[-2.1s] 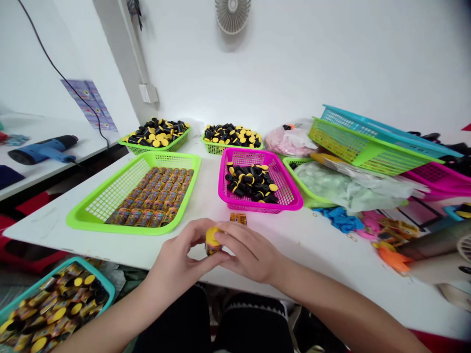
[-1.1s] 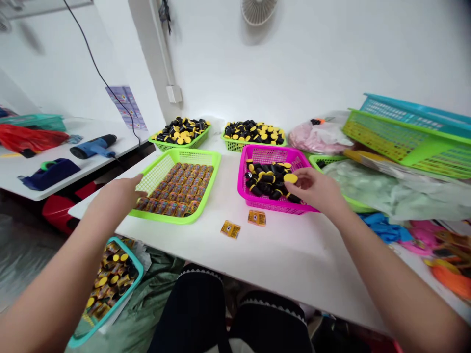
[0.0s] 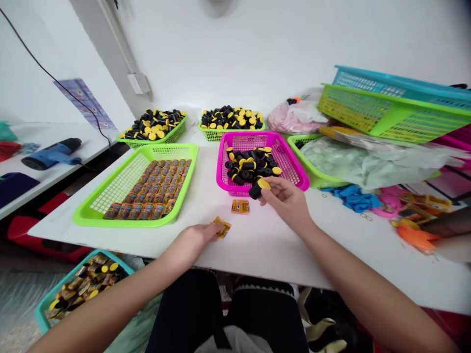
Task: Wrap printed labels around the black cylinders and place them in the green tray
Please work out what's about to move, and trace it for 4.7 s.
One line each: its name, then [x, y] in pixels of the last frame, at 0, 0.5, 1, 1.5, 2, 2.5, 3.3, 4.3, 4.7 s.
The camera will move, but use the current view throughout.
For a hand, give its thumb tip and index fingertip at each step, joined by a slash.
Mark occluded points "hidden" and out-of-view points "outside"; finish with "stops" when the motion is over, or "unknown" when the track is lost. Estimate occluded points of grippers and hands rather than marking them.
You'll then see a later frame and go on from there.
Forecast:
black cylinder with yellow cap: [259, 188] [266, 185] [264, 194] [256, 195] [252, 202] [250, 198] [243, 211] [241, 219] [240, 218]
orange printed label: [221, 227] [245, 195] [253, 205] [240, 202] [243, 203] [245, 201] [240, 215] [238, 221] [236, 221]
left hand: [212, 235]/[225, 227] [253, 199]/[252, 195] [247, 207]/[243, 177] [251, 208]/[229, 168] [253, 214]/[241, 172] [253, 207]/[237, 172] [260, 225]/[251, 196] [259, 236]/[254, 191] [258, 237]/[258, 195]
right hand: [263, 190]/[264, 181] [274, 187]/[271, 174] [271, 186]/[261, 183] [258, 201]/[255, 186] [259, 209]/[255, 190] [255, 207]/[253, 193] [246, 224]/[240, 208] [242, 233]/[236, 222] [242, 234]/[237, 222]

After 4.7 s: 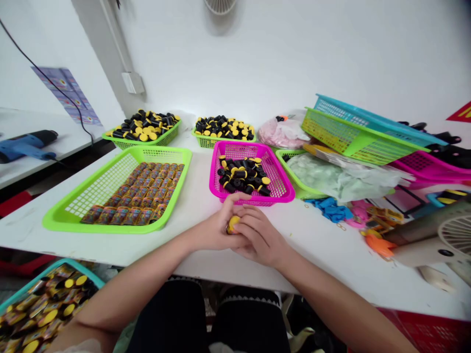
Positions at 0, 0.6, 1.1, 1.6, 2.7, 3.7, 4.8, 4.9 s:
black cylinder with yellow cap: [233, 226] [211, 223] [163, 195] hidden hidden hidden hidden hidden
orange printed label: [229, 228] [208, 228] [161, 198] hidden hidden hidden hidden hidden
black cylinder with yellow cap: hidden hidden [249, 186] [266, 184] [259, 190] [237, 206] [232, 208] [228, 210]
orange printed label: [212, 237] [212, 237] [212, 237] [212, 237] [236, 204] [230, 209] [229, 212] [229, 213]
left hand: [250, 244]/[251, 204] [222, 227]/[217, 210] [178, 193]/[172, 194] [180, 199]/[191, 188] [239, 202]/[240, 197] [243, 217]/[235, 183] [244, 221]/[237, 187] [242, 221]/[236, 185]
right hand: [234, 242]/[231, 230] [223, 233]/[223, 205] [241, 191]/[249, 191] [263, 183]/[267, 177] [262, 192]/[265, 185] [242, 210]/[248, 214] [232, 222]/[228, 206] [232, 222]/[226, 208]

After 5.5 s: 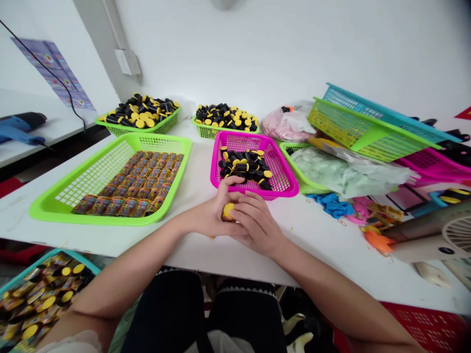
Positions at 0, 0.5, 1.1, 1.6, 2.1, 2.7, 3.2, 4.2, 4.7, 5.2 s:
black cylinder with yellow cap: [229, 212] [141, 159] hidden hidden hidden hidden hidden hidden hidden hidden
orange printed label: [224, 215] [138, 161] hidden hidden hidden hidden hidden hidden hidden hidden
black cylinder with yellow cap: hidden hidden [277, 174] [268, 179] [265, 182] [259, 192] [249, 204] [241, 200] [236, 204] [237, 207]
orange printed label: [212, 230] [212, 230] [212, 230] [205, 239] [232, 207] [243, 203] [240, 205] [239, 203] [234, 208] [235, 211]
left hand: [245, 233]/[248, 188] [157, 170]/[150, 166] [168, 188]/[167, 176] [196, 273]/[208, 253] [232, 209]/[238, 207] [238, 206]/[246, 190] [246, 213]/[244, 179] [253, 209]/[226, 167] [245, 211]/[231, 172] [245, 216]/[233, 174]
right hand: [230, 229]/[229, 215] [262, 190]/[262, 187] [271, 172]/[271, 167] [270, 184]/[262, 183] [265, 187]/[269, 175] [263, 192]/[257, 184] [251, 214]/[249, 196] [241, 213]/[240, 194] [237, 214]/[235, 199] [235, 217]/[234, 206]

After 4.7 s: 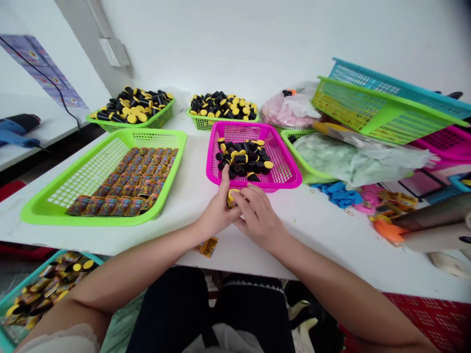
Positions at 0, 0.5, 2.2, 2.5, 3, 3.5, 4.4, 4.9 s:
black cylinder with yellow cap: [233, 198] [234, 201] [226, 215] [229, 203] [122, 161] hidden hidden hidden
orange printed label: [230, 203] [231, 206] [222, 217] [224, 208] [122, 162] hidden hidden hidden
black cylinder with yellow cap: hidden hidden hidden hidden [251, 173] [272, 166] [272, 166] [265, 173]
orange printed label: [207, 246] [207, 246] [207, 246] [207, 246] [207, 246] [207, 246] [206, 222] [239, 194]
left hand: [243, 205]/[227, 164] [244, 210]/[229, 167] [246, 234]/[254, 180] [243, 215]/[234, 186] [141, 168]/[135, 166] [153, 173]/[147, 153] [198, 226]/[213, 227] [239, 190]/[242, 187]
right hand: [234, 209]/[230, 194] [233, 212]/[230, 201] [232, 230]/[222, 220] [235, 218]/[234, 205] [249, 180]/[248, 176] [268, 172]/[272, 159] [267, 173]/[272, 159] [267, 174]/[265, 160]

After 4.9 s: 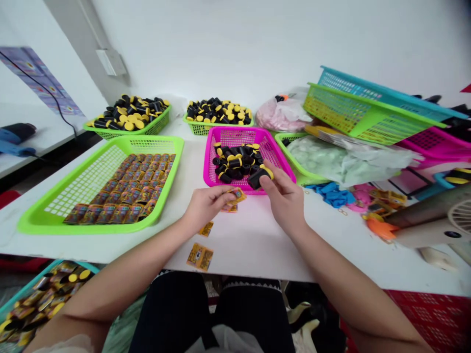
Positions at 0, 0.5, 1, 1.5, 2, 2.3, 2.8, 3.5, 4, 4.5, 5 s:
black cylinder with yellow cap: [260, 176] [248, 186] [237, 191] [228, 185] [221, 196] [220, 199] [168, 198] hidden hidden hidden hidden
orange printed label: [235, 197] [236, 193] [226, 194] [221, 190] [202, 195] [189, 198] [164, 203] hidden hidden hidden hidden
black cylinder with yellow cap: hidden hidden hidden hidden hidden hidden hidden [232, 170] [260, 180] [263, 178] [258, 183]
orange printed label: [205, 228] [205, 228] [205, 228] [205, 228] [205, 228] [205, 228] [205, 228] [205, 228] [203, 228] [220, 213] [237, 200]
left hand: [236, 193]/[238, 190] [234, 196]/[236, 185] [236, 203]/[224, 181] [235, 194]/[211, 172] [234, 206]/[218, 174] [235, 208]/[221, 172] [184, 205]/[173, 191] [126, 187]/[124, 184] [191, 226]/[204, 225] unknown
right hand: [262, 178]/[259, 165] [249, 187]/[245, 174] [242, 195]/[239, 184] [231, 209]/[235, 183] [224, 212]/[214, 198] [222, 215]/[217, 200] [229, 188]/[230, 171] [234, 174]/[229, 165] [258, 187]/[258, 177] [259, 185]/[261, 175] [258, 188]/[265, 180]

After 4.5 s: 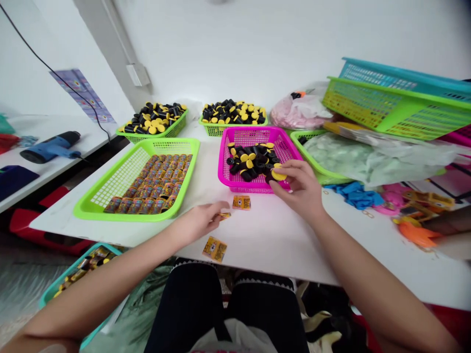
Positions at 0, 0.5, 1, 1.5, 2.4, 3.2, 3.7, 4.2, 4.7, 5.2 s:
black cylinder with yellow cap: [277, 176] [271, 180] [261, 187] [260, 188] [245, 191] [239, 200] [140, 167] hidden hidden hidden
orange printed label: [234, 210] [251, 197] [247, 198] [245, 194] [240, 195] [236, 204] [142, 167] hidden hidden hidden
black cylinder with yellow cap: hidden hidden hidden hidden hidden hidden hidden [280, 161] [280, 169] [272, 178]
orange printed label: [215, 249] [215, 249] [215, 249] [215, 249] [215, 249] [215, 249] [215, 249] [215, 249] [214, 257] [243, 196]
right hand: [273, 183]/[274, 173] [271, 185]/[278, 177] [260, 191]/[271, 191] [262, 191]/[271, 192] [242, 214]/[246, 184] [241, 215]/[231, 202] [269, 168]/[273, 165] [277, 166]/[282, 156] [281, 176]/[286, 165] [275, 185]/[280, 171]

